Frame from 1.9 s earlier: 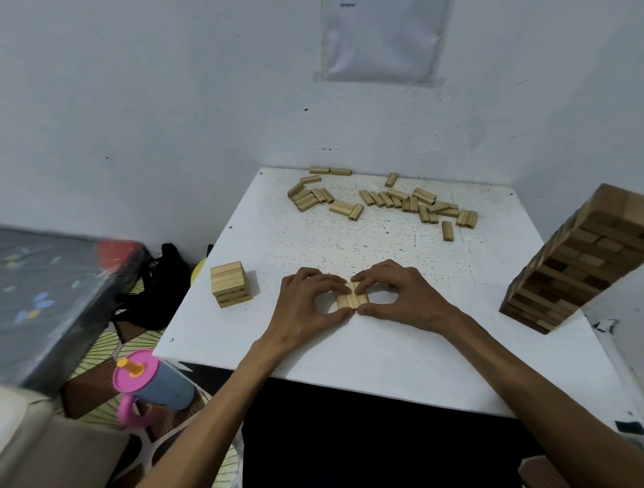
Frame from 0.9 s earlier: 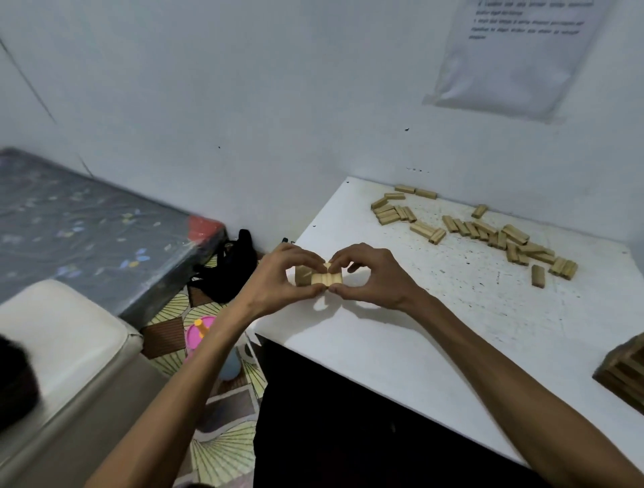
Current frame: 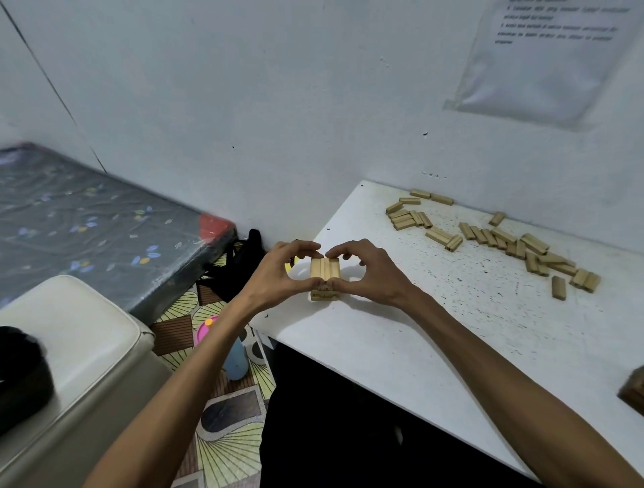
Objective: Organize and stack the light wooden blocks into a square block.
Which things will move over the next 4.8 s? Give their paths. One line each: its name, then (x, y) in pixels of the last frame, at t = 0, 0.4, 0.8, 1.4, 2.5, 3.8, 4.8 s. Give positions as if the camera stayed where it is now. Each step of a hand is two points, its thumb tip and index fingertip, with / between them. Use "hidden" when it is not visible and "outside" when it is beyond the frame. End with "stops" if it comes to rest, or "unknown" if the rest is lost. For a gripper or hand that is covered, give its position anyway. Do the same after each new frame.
light wooden block: (436, 237) (436, 237) (436, 237) (436, 237) hidden (457, 295) (407, 325)
light wooden block: (454, 242) (454, 242) (454, 242) (454, 242) hidden (479, 303) (424, 340)
light wooden block: (558, 288) (558, 288) (558, 288) (558, 288) hidden (526, 324) (452, 357)
left hand: (319, 281)/(317, 247) (320, 281)/(320, 248) (320, 267)/(315, 244) (376, 258)/(378, 236) (451, 250)/(451, 240) (467, 312)/(468, 302) (416, 348)/(409, 318)
right hand: (330, 282)/(329, 256) (331, 281)/(330, 255) (332, 276)/(331, 247) (393, 267)/(390, 247) (548, 290)/(557, 281) (514, 320)/(512, 313) (453, 365)/(453, 341)

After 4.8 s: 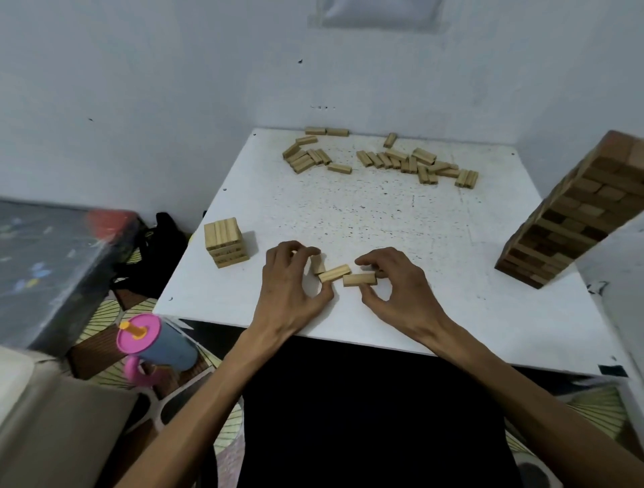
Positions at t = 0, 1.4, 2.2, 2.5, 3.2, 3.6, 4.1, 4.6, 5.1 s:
light wooden block: (317, 264) (336, 262) (329, 269) (348, 264) (344, 263) (344, 262) (345, 263) (323, 251) (246, 227)
light wooden block: (334, 273) (334, 276) (336, 281) (338, 274) (344, 271) (344, 270) (344, 271) (324, 259) (247, 235)
light wooden block: (359, 280) (348, 278) (348, 277) (346, 282) (345, 279) (344, 279) (344, 279) (323, 267) (247, 242)
left hand: (328, 282)/(319, 256) (349, 288)/(334, 256) (361, 295)/(326, 254) (345, 286)/(342, 246) (339, 285)/(336, 261) (338, 281)/(336, 261) (338, 288)/(336, 270) (318, 279)/(316, 257) (241, 256)/(238, 234)
right hand: (364, 287)/(359, 265) (353, 282)/(352, 252) (356, 281)/(354, 265) (354, 286)/(357, 252) (351, 284)/(345, 258) (351, 284)/(346, 258) (349, 287)/(346, 258) (339, 273)/(334, 252) (265, 247)/(259, 224)

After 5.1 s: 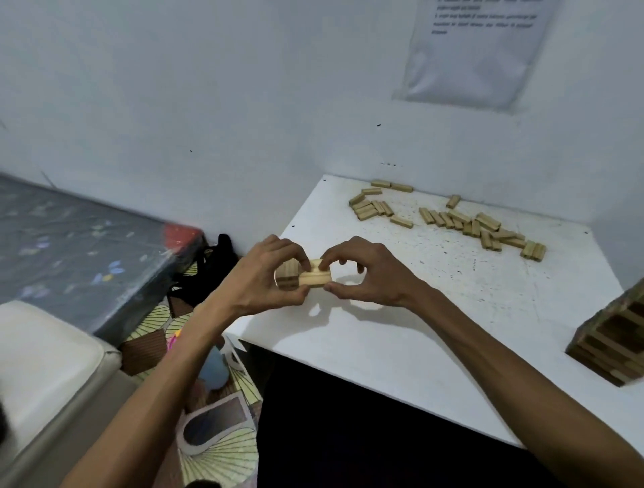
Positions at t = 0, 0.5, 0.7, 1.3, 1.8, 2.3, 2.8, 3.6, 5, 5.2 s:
light wooden block: (315, 265) (287, 252) stops
light wooden block: (315, 273) (288, 259) stops
light wooden block: (315, 280) (288, 265) stops
light wooden block: (460, 215) (460, 215) (460, 215) (460, 215) (460, 215) (460, 215) (460, 215) (460, 215) (432, 266) (420, 295)
pair of light wooden blocks: (490, 241) (490, 241) (490, 241) (490, 241) (490, 241) (490, 241) (490, 241) (489, 239) (469, 280) (451, 300)
left hand: (307, 291)/(307, 270) (282, 275)/(281, 258) (279, 276)/(280, 259) (279, 277)/(281, 260) (278, 276)/(280, 257) (284, 246)/(283, 224) (365, 233)/(361, 209) (451, 235)/(451, 220) (432, 270)/(429, 269) (420, 301)/(416, 293)
right hand: (329, 286)/(326, 264) (303, 272)/(297, 253) (301, 272)/(295, 253) (301, 274)/(297, 257) (301, 275)/(297, 258) (314, 259)/(312, 229) (387, 245)/(388, 217) (484, 253)/(495, 240) (471, 291)/(479, 281) (453, 313)/(460, 302)

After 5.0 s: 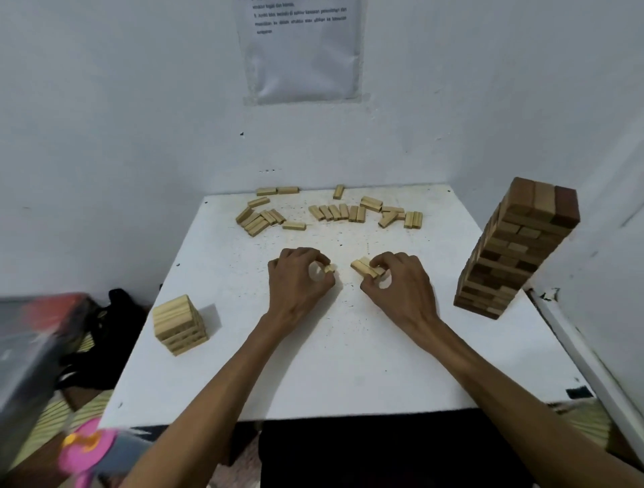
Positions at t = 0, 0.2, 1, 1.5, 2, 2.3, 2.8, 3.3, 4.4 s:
light wooden block: (329, 268) (323, 302) (322, 323) (325, 323) (327, 323) (327, 323) (312, 315) (235, 296) (146, 320)
pair of light wooden blocks: (366, 269) (355, 295) (339, 318) (341, 317) (343, 319) (343, 319) (327, 310) (252, 290) (165, 312)
left hand: (329, 271)/(328, 270) (325, 308)/(319, 301) (324, 333)/(322, 307) (336, 334)/(326, 305) (336, 334)/(330, 314) (337, 335)/(330, 316) (320, 327)/(317, 308) (243, 309)/(240, 292) (154, 333)/(145, 295)
right hand: (369, 280)/(374, 268) (359, 307)/(362, 294) (352, 335)/(337, 301) (351, 331)/(338, 300) (348, 333)/(341, 308) (346, 332)/(340, 310) (333, 321)/(327, 301) (257, 301)/(253, 281) (172, 325)/(158, 298)

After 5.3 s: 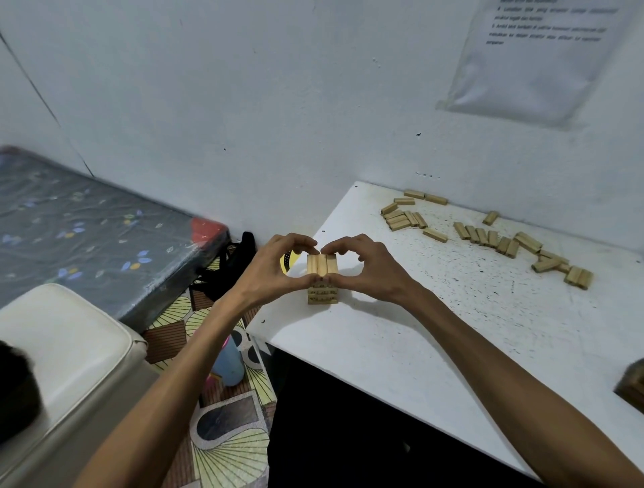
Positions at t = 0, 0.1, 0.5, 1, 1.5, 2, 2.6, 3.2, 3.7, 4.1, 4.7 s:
pair of light wooden blocks: (507, 247) (507, 247) (507, 247) (507, 247) (507, 247) (507, 247) (507, 247) (509, 246) (509, 250) (512, 253) (481, 293)
light wooden block: (545, 265) (545, 265) (545, 265) (545, 265) (545, 265) (545, 265) (542, 264) (539, 264) (539, 265) (539, 269) (516, 310)
left hand: (313, 276)/(312, 243) (313, 276)/(312, 244) (315, 278)/(314, 246) (318, 278)/(315, 245) (315, 243)/(320, 233) (390, 246)/(392, 222) (474, 264)/(475, 247) (509, 257)/(515, 236) (509, 254)/(513, 247) (510, 260)/(512, 254) (484, 305)/(487, 293)
right hand: (328, 278)/(324, 252) (328, 278)/(324, 252) (328, 278)/(324, 252) (328, 278)/(325, 251) (345, 248)/(339, 240) (406, 259)/(404, 241) (515, 279)/(522, 263) (536, 270)/(540, 264) (536, 271)/(541, 266) (535, 276)/(539, 272) (511, 318)/(514, 310)

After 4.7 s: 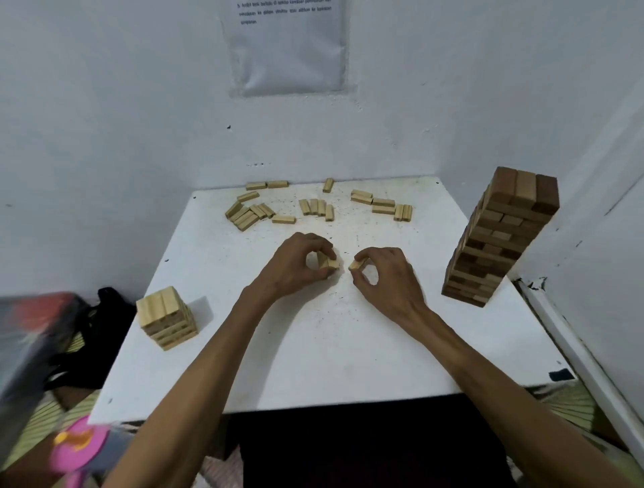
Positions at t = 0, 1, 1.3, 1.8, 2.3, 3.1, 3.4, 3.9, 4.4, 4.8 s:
pair of light wooden blocks: (328, 262) (308, 322) (311, 315) (318, 314) (319, 313) (318, 314) (308, 312) (287, 328) (282, 334) (282, 334)
light wooden block: (357, 265) (326, 325) (321, 327) (319, 330) (320, 329) (318, 329) (307, 325) (286, 345) (281, 350) (281, 352)
left hand: (333, 272)/(332, 259) (334, 340)/(303, 311) (321, 335)/(304, 301) (315, 338)/(307, 307) (313, 329)/(310, 315) (314, 338)/(309, 319) (303, 335)/(299, 312) (283, 353)/(279, 332) (278, 355)/(275, 339) (277, 352)/(275, 339)
right hand: (357, 273)/(358, 264) (337, 322)/(327, 305) (329, 325)/(322, 296) (328, 331)/(318, 302) (327, 330)/(318, 302) (326, 333)/(318, 304) (322, 326)/(312, 302) (302, 344)/(288, 314) (301, 348)/(293, 331) (299, 347)/(296, 334)

